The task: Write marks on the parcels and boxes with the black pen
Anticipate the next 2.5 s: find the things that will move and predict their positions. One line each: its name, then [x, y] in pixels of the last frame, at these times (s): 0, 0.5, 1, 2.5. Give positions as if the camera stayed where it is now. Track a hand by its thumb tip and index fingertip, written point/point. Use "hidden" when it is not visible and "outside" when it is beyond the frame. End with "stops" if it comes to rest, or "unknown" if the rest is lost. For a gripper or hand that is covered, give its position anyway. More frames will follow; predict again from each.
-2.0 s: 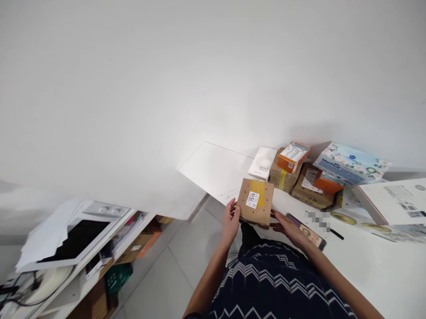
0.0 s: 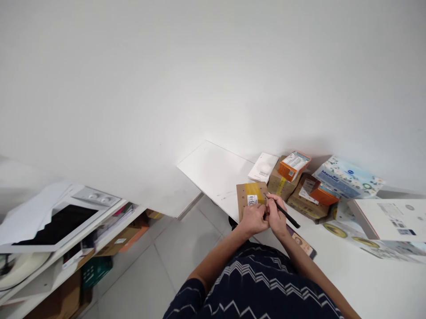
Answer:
black pen: [284, 212] [279, 205] [280, 203] [294, 207]
left hand: [266, 216]/[266, 214] [267, 212]/[271, 204] [268, 212]/[269, 202] [267, 210]/[268, 208]
right hand: [271, 199]/[267, 197] [269, 197]/[267, 196] [270, 196]/[268, 197] [288, 206]/[285, 206]

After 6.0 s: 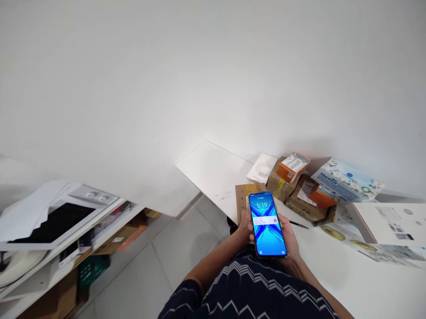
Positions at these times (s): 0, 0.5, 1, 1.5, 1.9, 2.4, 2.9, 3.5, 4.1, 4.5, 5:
brown cardboard parcel with white label: hidden [250, 198] [253, 199] [253, 198] [250, 196] [241, 194] [214, 186] [233, 163] stops
black pen: [296, 223] [296, 223] [296, 223] [296, 223] [296, 223] [296, 223] [292, 218] [290, 215] [291, 218] [307, 220] [330, 231]
smartphone with picture case: [268, 224] [275, 226] [299, 219] [297, 234] [287, 243] [291, 248] stops
slim white power bank box: [262, 168] [262, 168] [262, 168] [262, 168] [262, 168] [262, 168] [262, 168] [262, 168] [252, 170] [247, 187] [267, 206]
right hand: [272, 213]/[255, 207] [279, 215]/[261, 210] [306, 213]/[287, 203] [297, 226]/[288, 218] [288, 249]/[280, 234] [286, 245]/[284, 234] [296, 228]/[293, 223] [295, 226]/[293, 224] [295, 226]/[293, 225] [291, 216]/[294, 217] [293, 213]/[291, 206]

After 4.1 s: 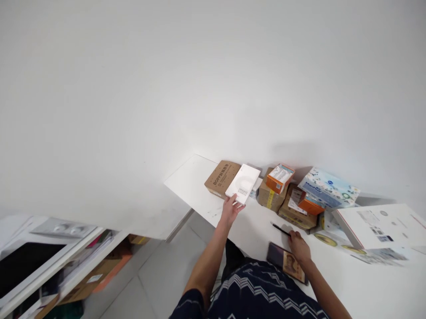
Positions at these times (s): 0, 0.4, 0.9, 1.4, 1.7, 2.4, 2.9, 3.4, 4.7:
black pen: [285, 232] [297, 236] [309, 246] [311, 245] [303, 242] [289, 244] [290, 244] [284, 247] [302, 238]
slim white power bank box: [243, 184] [239, 204] [260, 223] [262, 216] [262, 214] [256, 216] [257, 216] [252, 225] [265, 248]
left hand: [238, 194]/[235, 195] [225, 217]/[222, 212] [236, 227]/[235, 214] [235, 218]/[229, 203] [237, 218]/[233, 204] [254, 231]/[233, 208] [255, 234]/[236, 209] [256, 239]/[240, 206] [255, 223]/[248, 209]
right hand: [291, 237]/[289, 236] [285, 229]/[289, 230] [286, 227]/[283, 220] [286, 230]/[288, 220] [285, 225]/[283, 220] [274, 227]/[271, 227] [275, 228]/[270, 227] [267, 231]/[261, 236] [276, 223]/[273, 223]

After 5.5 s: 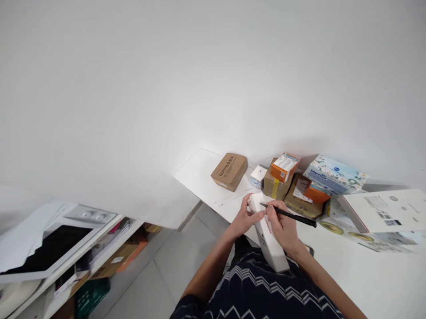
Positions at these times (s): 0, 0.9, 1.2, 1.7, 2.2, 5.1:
black pen: [289, 214] [300, 208] [285, 217] [288, 222] [294, 224] [294, 224]
smartphone with picture case: [293, 247] [293, 247] [293, 247] [293, 247] [284, 246] [288, 228]
slim white power bank box: [268, 232] [267, 229] [259, 221] [252, 209] [244, 203] hidden
left hand: [264, 213]/[255, 195] [260, 210]/[252, 195] [250, 203]/[244, 196] [240, 198]/[234, 195] [233, 196]/[226, 195] unknown
right hand: [269, 207]/[266, 208] [282, 201]/[278, 205] [287, 220]/[285, 222] [294, 227]/[292, 222] [292, 252]/[284, 238] [289, 220]/[278, 215]

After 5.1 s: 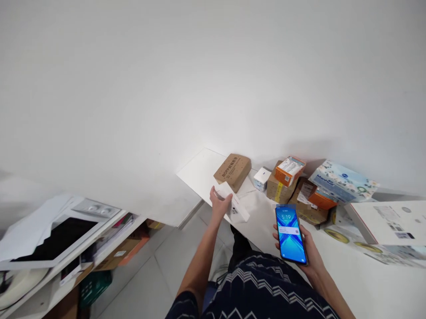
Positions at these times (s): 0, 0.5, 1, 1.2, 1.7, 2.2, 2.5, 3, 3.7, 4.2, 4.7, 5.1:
smartphone with picture case: [291, 234] [281, 240] [285, 246] stops
slim white power bank box: hidden [228, 177] [231, 165] stops
small blue and white tissue pack: [262, 179] [262, 179] [262, 179] [263, 176] [259, 179] [247, 200] [261, 206] [268, 215] [273, 213] [274, 214] [259, 211] [259, 210]
right hand: [292, 225]/[281, 220] [282, 252]/[276, 235] [284, 252]/[276, 234] [283, 252]/[277, 234] [282, 252]/[277, 236] [279, 238]/[280, 224] [280, 216]/[283, 200] [291, 215]/[274, 211] [289, 218]/[283, 210] [287, 218]/[276, 216] [281, 220]/[268, 218] [273, 225]/[277, 213]

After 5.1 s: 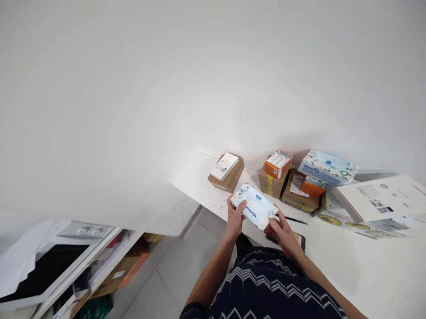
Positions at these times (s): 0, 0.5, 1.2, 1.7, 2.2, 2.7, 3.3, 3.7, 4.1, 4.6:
black pen: [293, 220] [293, 220] [293, 220] [286, 217] [286, 215] [312, 202] [286, 205] [285, 206] [284, 207] [296, 199]
small blue and white tissue pack: [254, 206] [258, 206] [266, 206] [248, 201] [245, 199] [252, 202] [257, 206] stops
left hand: [245, 201]/[238, 196] [238, 199]/[241, 196] [246, 204]/[245, 194] [239, 199]/[238, 196] [232, 201]/[238, 199] [239, 203]/[246, 202] [244, 206]/[253, 205] [244, 206]/[253, 205] [244, 206]/[253, 205] [242, 207]/[250, 205]
right hand: [269, 218]/[272, 206] [276, 213]/[271, 217] [275, 211]/[271, 221] [283, 214]/[281, 216] [294, 219]/[290, 218] [300, 201]/[299, 200] [270, 202]/[266, 203] [267, 204]/[264, 206] [266, 204]/[264, 207] [282, 195]/[279, 199]

